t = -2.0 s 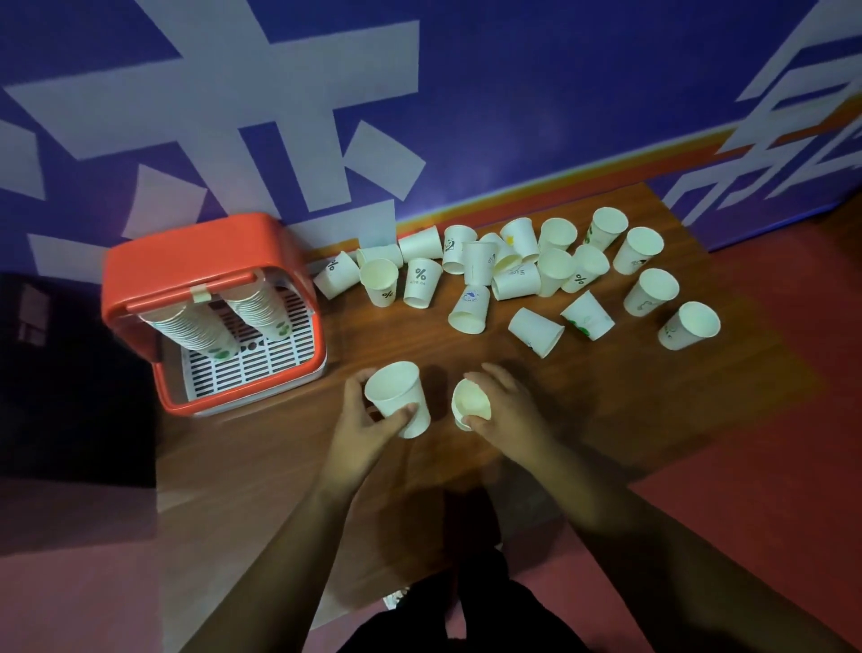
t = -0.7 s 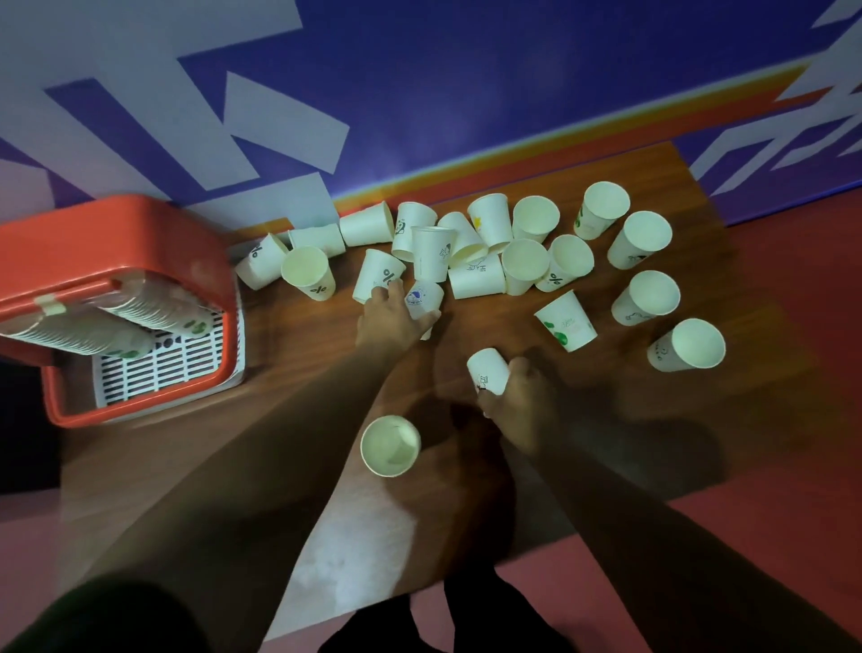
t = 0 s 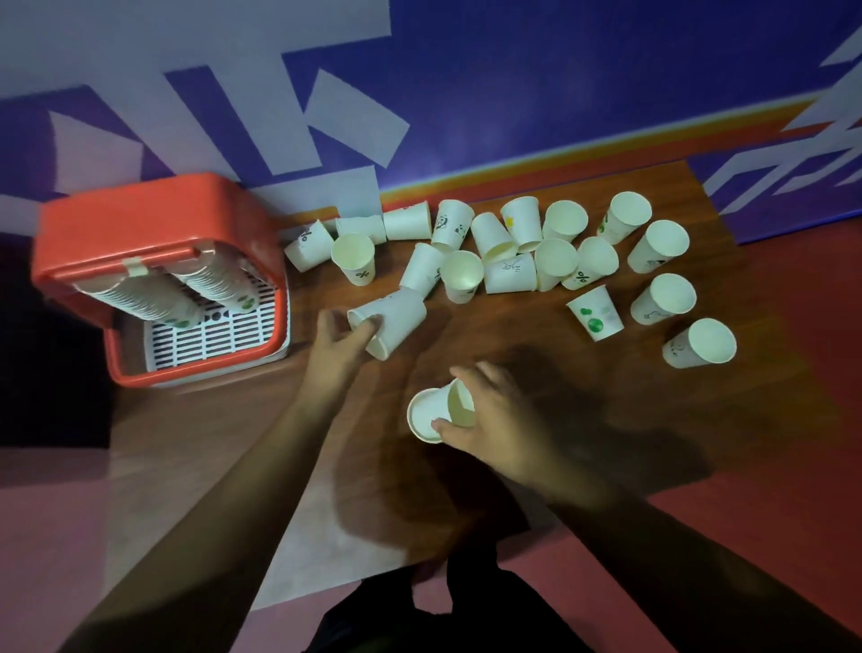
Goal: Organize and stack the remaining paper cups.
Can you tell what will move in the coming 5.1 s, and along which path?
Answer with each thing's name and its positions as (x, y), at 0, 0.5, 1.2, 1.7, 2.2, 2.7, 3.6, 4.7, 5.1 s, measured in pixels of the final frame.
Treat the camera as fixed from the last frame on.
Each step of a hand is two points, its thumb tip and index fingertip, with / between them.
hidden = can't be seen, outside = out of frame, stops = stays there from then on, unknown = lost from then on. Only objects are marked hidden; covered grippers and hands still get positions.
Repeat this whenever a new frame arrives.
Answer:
stack of paper cups with green print: (428, 417) (435, 424) (485, 366) (485, 366) (485, 366) (485, 366) (475, 392) (467, 397) (466, 394)
paper cup with blue print: (388, 322) (407, 383) (436, 420) hidden hidden hidden hidden hidden hidden
paper cup with green leaf print: (595, 314) (595, 314) (595, 314) (595, 314) (583, 317) (527, 315) (476, 387) hidden hidden
white paper cup: (461, 275) (461, 275) (461, 275) (461, 275) (467, 269) (435, 269) (455, 330) (467, 395) hidden
left hand: (379, 315)/(358, 313) (413, 388)/(390, 341) (445, 454)/(454, 394) (514, 341)/(486, 297) (482, 282)/(464, 240) (451, 279)/(415, 237) (471, 343)/(449, 295) (480, 409)/(469, 362) (446, 326)/(433, 305)
right hand: (435, 423)/(452, 366) (434, 458)/(453, 375) (496, 437)/(512, 397) (588, 329)/(621, 304) (579, 324)/(592, 297) (529, 328)/(548, 334) (462, 405)/(479, 355) (486, 405)/(482, 380) (511, 329)/(514, 314)

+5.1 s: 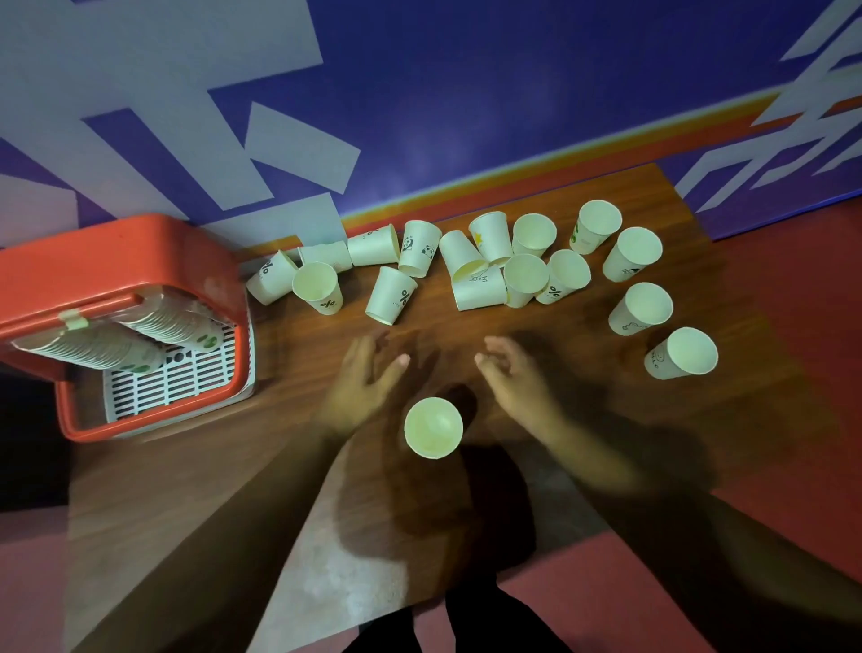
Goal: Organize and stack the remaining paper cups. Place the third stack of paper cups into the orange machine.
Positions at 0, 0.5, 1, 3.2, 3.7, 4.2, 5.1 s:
stack of paper cups with green print: (434, 428) (434, 428) (434, 428) hidden (437, 443) (428, 436) (188, 441)
paper cup with percent sign: (391, 295) (395, 288) (379, 323) hidden hidden hidden hidden
paper cup with small lettering: (480, 288) (480, 288) (472, 295) (448, 430) (438, 438) hidden hidden
left hand: (408, 359)/(395, 336) (402, 305)/(378, 274) (385, 330)/(361, 318) unknown
right hand: (477, 356)/(482, 338) (485, 287)/(510, 274) (479, 318)/(480, 285) (443, 446)/(445, 396) (419, 482)/(428, 388) (418, 453)/(440, 416) (307, 318)/(319, 291)

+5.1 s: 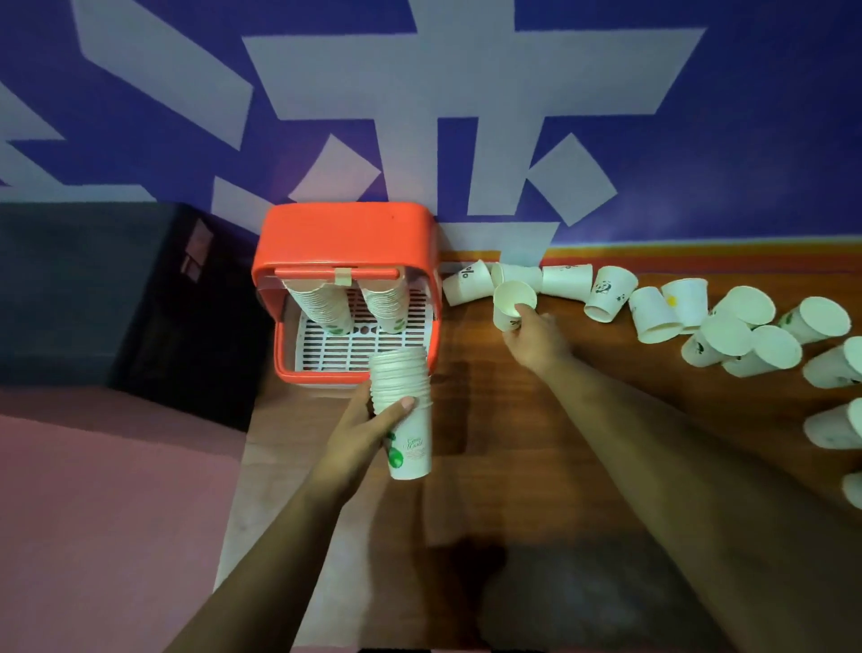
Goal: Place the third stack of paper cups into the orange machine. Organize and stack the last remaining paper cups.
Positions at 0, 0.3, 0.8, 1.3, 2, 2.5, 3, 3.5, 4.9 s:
stack of paper cups with green print: (403, 413) (380, 393) (339, 377) (305, 345) (312, 326) (316, 336) stops
paper cup with black mark: (513, 304) (509, 334) (341, 326) hidden hidden hidden hidden hidden hidden
paper cup with green spots: (517, 276) (517, 276) (517, 276) (517, 276) (517, 276) (517, 276) (517, 276) (517, 276) (520, 365)
white paper cup: (567, 281) (567, 281) (567, 281) (567, 281) (567, 281) (567, 281) (567, 281) (567, 281) (558, 316)
left hand: (414, 404)/(408, 380) (384, 384)/(384, 363) (343, 405)/(331, 345) (311, 371)/(296, 320) (312, 357)/(293, 305) (317, 364)/(303, 317) (296, 353)/(291, 328) (432, 387)/(422, 383) (523, 391)/(512, 339)
right hand: (508, 331)/(519, 308) (512, 332)/(516, 332) (362, 352)/(365, 350) (319, 336)/(312, 318) (315, 334)/(328, 314) (319, 332)/(322, 325) (334, 335)/(346, 330) (522, 370)/(536, 350) (563, 335)/(573, 301)

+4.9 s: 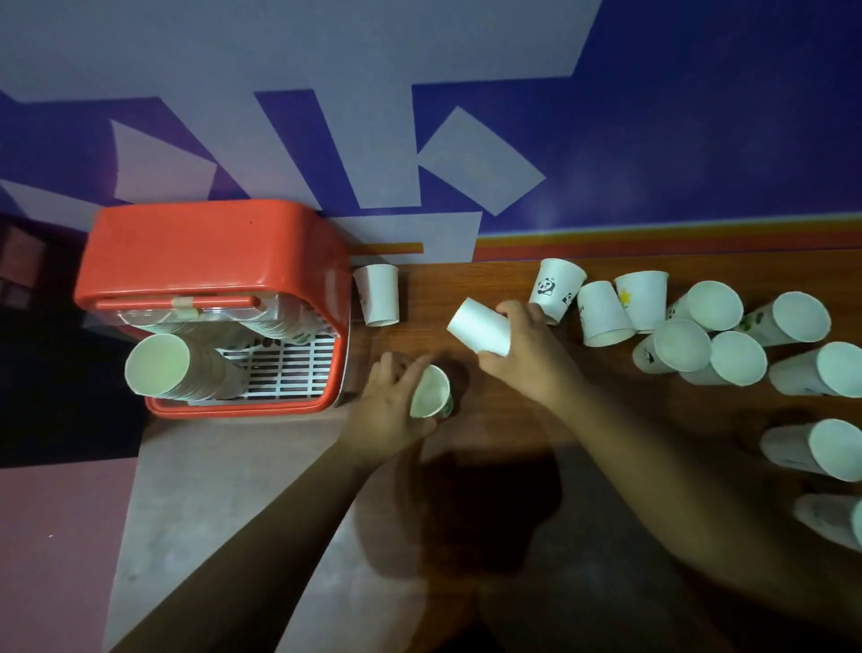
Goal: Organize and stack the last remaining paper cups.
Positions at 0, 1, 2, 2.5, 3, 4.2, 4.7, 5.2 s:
paper cup with percent sign: (377, 294) (382, 288) (436, 354) (497, 418) hidden hidden hidden hidden
paper cup with green spots: (431, 393) (488, 422) (488, 422) (503, 434) (532, 467) outside stops
white paper cup: (481, 329) (487, 417) hidden hidden hidden hidden hidden hidden
paper cup with panda print: (556, 288) (556, 288) (531, 287) (613, 397) (572, 441) hidden hidden hidden
white paper cup: (603, 314) (603, 314) (603, 314) (603, 314) (603, 314) (603, 314) (601, 322) (598, 332)
paper cup with gray print: (815, 448) (815, 448) (815, 448) (815, 448) (815, 448) (815, 448) (780, 445) (698, 438)
left hand: (435, 422)/(427, 358) (412, 308)/(372, 272) (454, 389)/(419, 302) (499, 452)/(502, 381) (527, 449)/(517, 402) unknown
right hand: (482, 356)/(497, 311) (467, 450)/(489, 373) (546, 287)/(549, 291) (629, 400)/(646, 400) (575, 461)/(614, 400) unknown

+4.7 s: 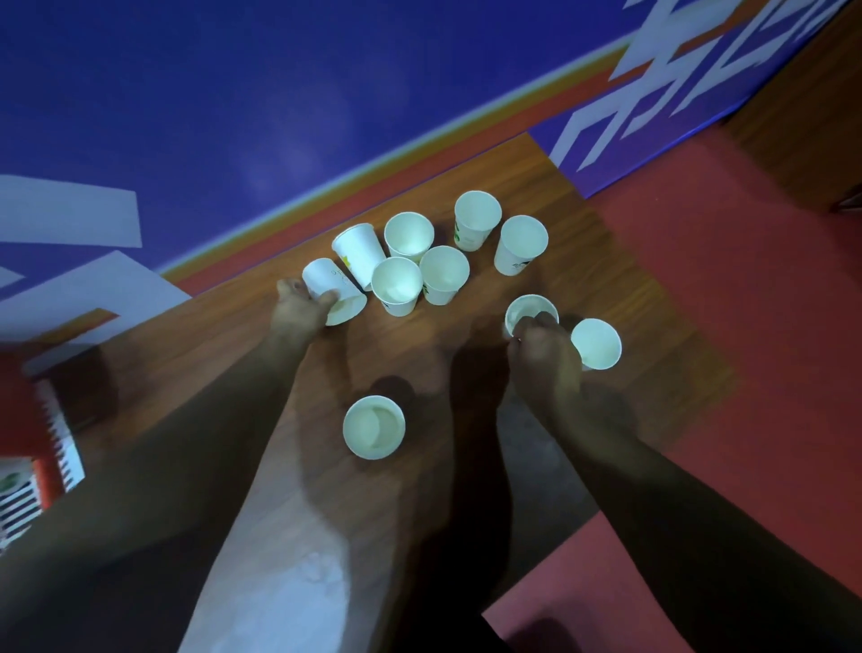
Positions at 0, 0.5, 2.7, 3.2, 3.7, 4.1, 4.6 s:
white paper cup: (396, 284) (396, 284) (396, 284) (409, 286) (389, 309) (511, 339) (519, 369)
paper cup with gray print: (529, 318) (446, 353) hidden hidden hidden hidden hidden
paper cup with gray drawing: (594, 345) (594, 345) hidden (515, 371) (516, 381) hidden hidden
right hand: (522, 351)/(524, 341) (457, 359)/(473, 358) unknown

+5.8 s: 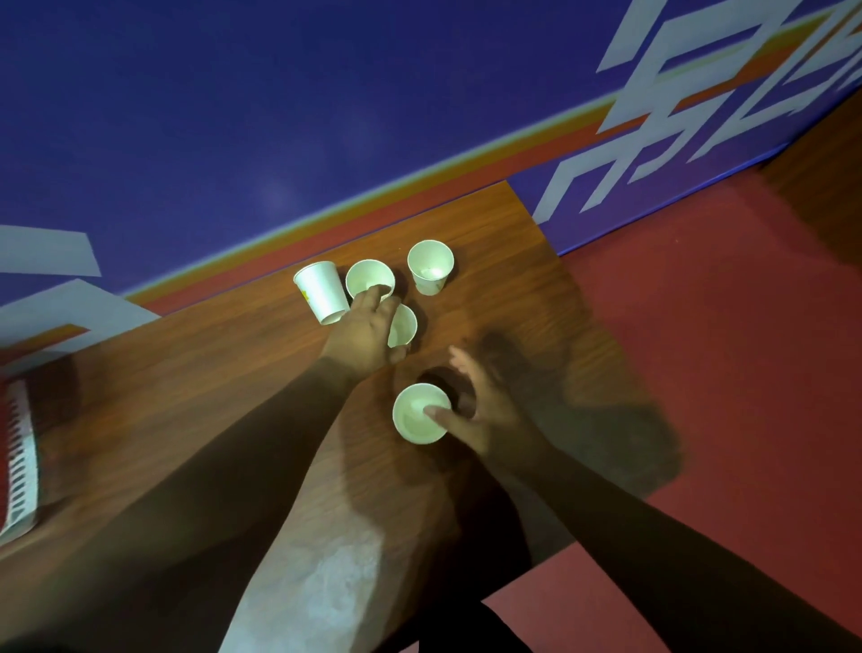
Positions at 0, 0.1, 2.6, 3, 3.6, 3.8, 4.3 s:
paper cup with green spots: (422, 413) (422, 413) (422, 413) (422, 413) (334, 402) (279, 407) (289, 393)
paper cup with yellow star: (322, 291) (322, 291) (322, 291) (322, 291) (309, 292) (306, 301) (232, 332)
white paper cup: (369, 280) (369, 280) hidden hidden (335, 396) (282, 402) hidden

